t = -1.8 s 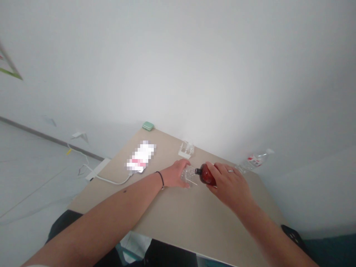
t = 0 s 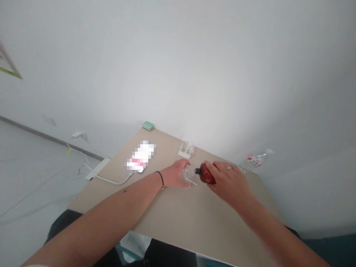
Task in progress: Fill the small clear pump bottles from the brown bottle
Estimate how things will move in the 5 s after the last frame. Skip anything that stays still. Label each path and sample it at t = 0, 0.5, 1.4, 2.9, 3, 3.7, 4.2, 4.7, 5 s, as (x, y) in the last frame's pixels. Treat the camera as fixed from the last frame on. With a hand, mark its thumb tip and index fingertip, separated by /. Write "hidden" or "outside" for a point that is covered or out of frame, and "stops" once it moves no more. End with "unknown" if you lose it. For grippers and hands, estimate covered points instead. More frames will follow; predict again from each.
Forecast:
brown bottle with white label: (209, 174) (209, 174) hidden (213, 165) (213, 164) (210, 168) (227, 174) (229, 169) (228, 170)

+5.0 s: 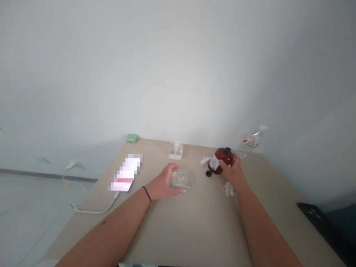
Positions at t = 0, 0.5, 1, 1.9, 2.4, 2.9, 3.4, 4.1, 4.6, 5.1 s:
white pump head: (205, 160) (205, 160) (205, 160) (205, 160) (205, 160) (205, 160) hidden hidden hidden (192, 165)
crumpled white tissue: (229, 189) (223, 188) (178, 170) (213, 179) hidden hidden hidden hidden (217, 187) (217, 187)
small black bottle cap: (209, 174) (209, 174) (209, 174) (209, 174) (209, 172) (204, 170) (195, 167) (195, 171) stops
left hand: (181, 193)/(178, 168) (182, 193)/(179, 167) (182, 194)/(176, 160) (182, 196)/(179, 161) stops
right hand: (221, 159)/(233, 152) (222, 187)/(217, 182) (182, 168)/(175, 172) (217, 183)/(211, 179) (209, 174)/(209, 170) (204, 171)/(200, 171) (193, 167)/(192, 165) (200, 163)/(196, 163) (200, 155)/(195, 156) (190, 165)/(188, 158)

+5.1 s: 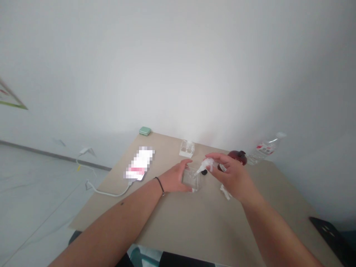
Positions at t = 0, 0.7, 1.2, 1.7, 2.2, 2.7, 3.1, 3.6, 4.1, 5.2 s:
white pump head: (207, 164) (195, 172) (194, 171) (194, 172) (194, 170) (196, 172) stops
left hand: (193, 194)/(193, 160) (192, 192)/(192, 161) (192, 191)/(191, 160) (193, 191)/(190, 160) (194, 191)/(191, 160) (195, 190)/(198, 164) (195, 189)/(200, 165) (193, 189)/(198, 165) (193, 189)/(199, 165) (195, 191)/(201, 168)
right hand: (207, 164)/(204, 157) (191, 175)/(190, 166) (204, 172)/(200, 169) (206, 167)/(197, 172) (200, 171)/(193, 166) (196, 174)/(193, 170) stops

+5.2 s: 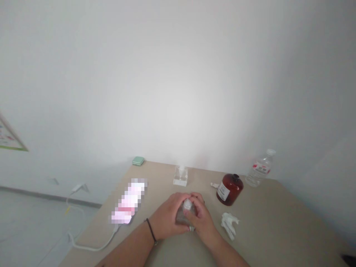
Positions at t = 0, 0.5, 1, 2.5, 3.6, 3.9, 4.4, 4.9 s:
small clear square bottle: (186, 215) (186, 216) (186, 217) (186, 214) (185, 210) stops
left hand: (188, 231)/(192, 199) (187, 230)/(194, 202) (187, 231)/(194, 202) (187, 234)/(183, 200) (189, 225)/(186, 195) (190, 224)/(184, 191) (188, 226)/(181, 197) (181, 214)/(182, 199)
right hand: (185, 208)/(183, 202) (185, 209)/(180, 205) (187, 209)/(180, 205) (224, 226)/(222, 220) (194, 201)/(187, 198) (189, 205)/(184, 200) (186, 210)/(182, 200) (184, 213)/(183, 194)

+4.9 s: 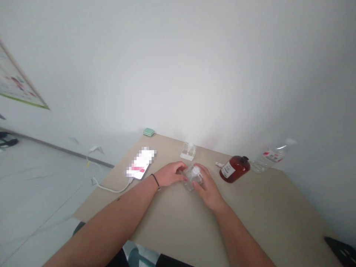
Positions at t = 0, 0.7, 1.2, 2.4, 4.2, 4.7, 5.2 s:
small clear square bottle: (191, 178) (189, 177) (191, 178) (192, 174) (195, 176) (192, 169) (190, 169)
white pump head: (196, 171) (193, 171) (194, 173) (193, 167) (197, 165) (191, 155) (189, 157)
left hand: (187, 181)/(190, 170) (188, 186)/(189, 166) (191, 194)/(191, 169) (196, 184)/(192, 159) (199, 186)/(191, 162) (191, 167)/(187, 154) (198, 176)/(188, 156)
right hand: (191, 180)/(191, 166) (188, 184)/(189, 167) (188, 183)/(188, 166) (205, 168)/(194, 162) (210, 171)/(194, 164) unknown

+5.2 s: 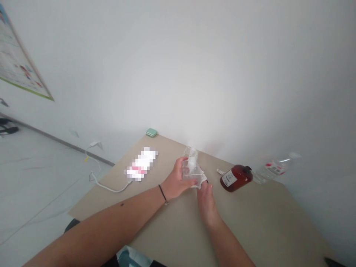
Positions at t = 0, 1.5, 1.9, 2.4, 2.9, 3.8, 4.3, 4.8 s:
small clear square bottle: (192, 174) (195, 173) (195, 172) (192, 174) (188, 175) (195, 158) (189, 155) (188, 158)
white pump head: (192, 162) (195, 163) (195, 162) (194, 164) (192, 166) (203, 143) hidden hidden
crumpled white tissue: (201, 178) (200, 183) (197, 183) (213, 178) (209, 205) stops
right hand: (208, 180)/(195, 171) (213, 176)/(193, 170) (212, 176)/(193, 171) (210, 181)/(211, 174) (205, 195)/(208, 181) (196, 145)/(198, 149) (178, 136)/(182, 139) (178, 144)/(181, 145)

